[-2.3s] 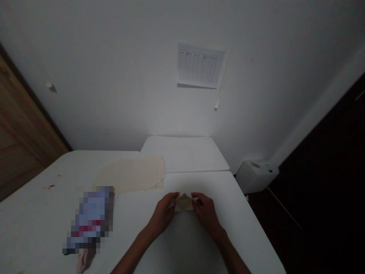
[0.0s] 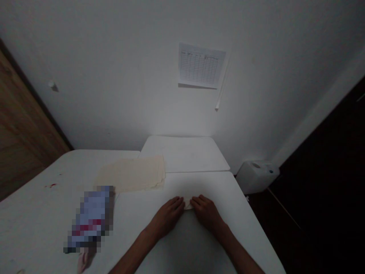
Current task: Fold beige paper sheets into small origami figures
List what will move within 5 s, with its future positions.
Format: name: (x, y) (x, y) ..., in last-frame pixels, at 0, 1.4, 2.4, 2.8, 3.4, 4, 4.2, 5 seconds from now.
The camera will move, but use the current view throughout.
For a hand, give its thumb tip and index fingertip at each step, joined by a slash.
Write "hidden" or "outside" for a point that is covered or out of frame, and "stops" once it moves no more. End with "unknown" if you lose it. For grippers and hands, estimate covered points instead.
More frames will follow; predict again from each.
beige origami paper boat: (187, 204) (188, 205) (183, 206) (182, 207) (179, 207) (182, 206) (183, 206) (189, 204)
left hand: (179, 212)/(186, 205) (177, 214)/(185, 207) (174, 213)/(180, 208) (173, 215)/(180, 205) (163, 223)/(171, 213) (175, 215)/(184, 205) (175, 215)/(183, 206) (184, 209)/(194, 205)
right hand: (195, 206)/(190, 204) (195, 209)/(192, 201) (189, 203)/(188, 206) (187, 206)/(180, 202) (184, 206)/(180, 203) (187, 208)/(182, 204) (188, 208)/(184, 201) (197, 207)/(193, 200)

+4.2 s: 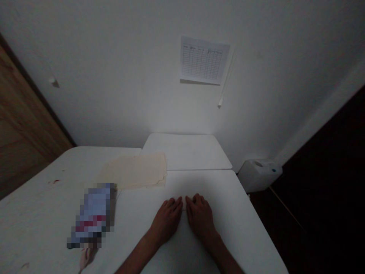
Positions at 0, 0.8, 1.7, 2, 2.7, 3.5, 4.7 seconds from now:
left hand: (177, 212)/(185, 204) (185, 207)/(195, 203) (180, 213)/(189, 205) (176, 216)/(186, 206) (171, 219)/(181, 204) (168, 225)/(175, 209) (182, 227)/(184, 204)
right hand: (189, 206)/(186, 198) (198, 205)/(195, 198) (195, 203)/(193, 206) (188, 205)/(186, 202) (187, 206)/(181, 199) (187, 205)/(182, 199) (188, 216)/(187, 201)

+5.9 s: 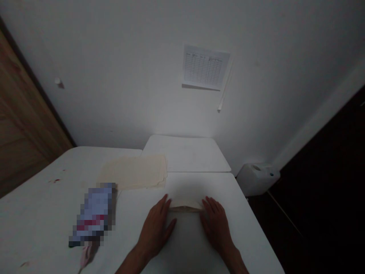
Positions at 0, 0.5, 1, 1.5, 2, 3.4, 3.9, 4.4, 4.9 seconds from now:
beige origami paper boat: (186, 205) (186, 195) stops
left hand: (172, 219)/(171, 201) (174, 194)/(176, 192) (175, 193)/(175, 188) (170, 191)/(170, 190) (172, 191)/(171, 190) (173, 196)/(175, 193) stops
right hand: (203, 215)/(203, 202) (200, 194)/(199, 190) (201, 192)/(198, 191) (201, 192)/(199, 193) (199, 193)/(197, 193) (198, 193)/(196, 193) (198, 195)/(196, 192) (199, 194)/(197, 193) (196, 196)/(195, 193)

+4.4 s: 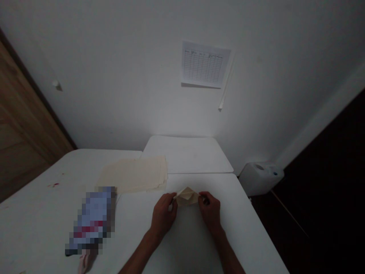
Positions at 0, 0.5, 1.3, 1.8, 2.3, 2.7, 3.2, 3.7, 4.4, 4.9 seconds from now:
beige origami paper boat: (187, 197) (186, 197) (186, 199) (186, 200) (187, 200) (187, 200) (187, 200) (188, 200) (184, 197) (189, 206)
left hand: (174, 200)/(177, 195) (173, 200)/(176, 195) (173, 200)/(176, 195) (172, 199)/(173, 193) (174, 200)/(175, 202) (176, 199)/(174, 205) (176, 199)/(174, 205) (174, 199)/(172, 208) (174, 199)/(173, 208) (183, 204)/(175, 218)
right hand: (201, 196)/(199, 195) (197, 199)/(197, 196) (199, 197)/(196, 194) (199, 198)/(195, 194) (197, 197)/(198, 202) (196, 198)/(197, 203) (198, 197)/(200, 204) (202, 195)/(200, 198) (198, 196)/(200, 203) (200, 192)/(197, 196)

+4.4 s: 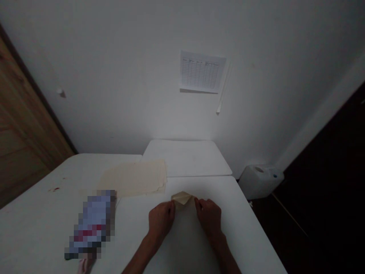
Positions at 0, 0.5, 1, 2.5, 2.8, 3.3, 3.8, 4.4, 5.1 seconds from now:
beige origami paper boat: (184, 200) (188, 209) (183, 208) (187, 211) (187, 211) (185, 212) (183, 199) (194, 193) (218, 180)
left hand: (173, 202)/(172, 212) (182, 207)/(174, 222) (182, 203)/(182, 212) (180, 207)/(178, 216) (183, 207)/(180, 211) (183, 206)/(182, 209) (179, 197)/(178, 209) (175, 191)/(175, 193) (154, 188)/(154, 186)
right hand: (197, 199)/(199, 207) (199, 195)/(197, 199) (188, 200)/(188, 197) (192, 203)/(190, 206) (192, 203)/(190, 206) (190, 204)/(188, 207) (186, 223)/(187, 211) (201, 206)/(198, 207) (221, 191)/(220, 189)

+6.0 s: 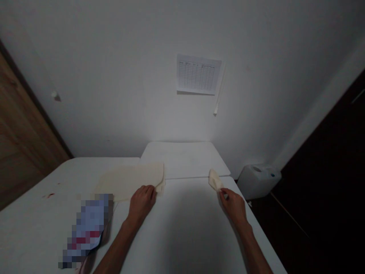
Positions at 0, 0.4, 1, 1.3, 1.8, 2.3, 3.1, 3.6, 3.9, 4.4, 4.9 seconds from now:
flat beige paper sheet: (132, 181) (144, 184) (171, 200) (174, 202) (179, 203) (181, 204) (179, 206) (177, 210) (175, 211) (171, 213) (171, 213)
left hand: (154, 192)/(155, 192) (164, 198)/(166, 196) (186, 225)/(189, 226) (177, 215)/(180, 213) (154, 198)/(151, 196) (153, 199)/(152, 200) (156, 201)/(154, 205) (160, 203)/(158, 213) (162, 202)/(160, 215) (167, 204)/(161, 215) (170, 205)/(168, 209)
right hand: (222, 193)/(220, 190) (215, 195)/(214, 194) (195, 200)/(194, 200) (198, 200)/(197, 202) (204, 200)/(203, 203) (206, 201)/(205, 203) (207, 199)/(202, 200) (193, 208)/(191, 198) (188, 212)/(189, 197) (180, 213)/(177, 205) (181, 215)/(179, 205)

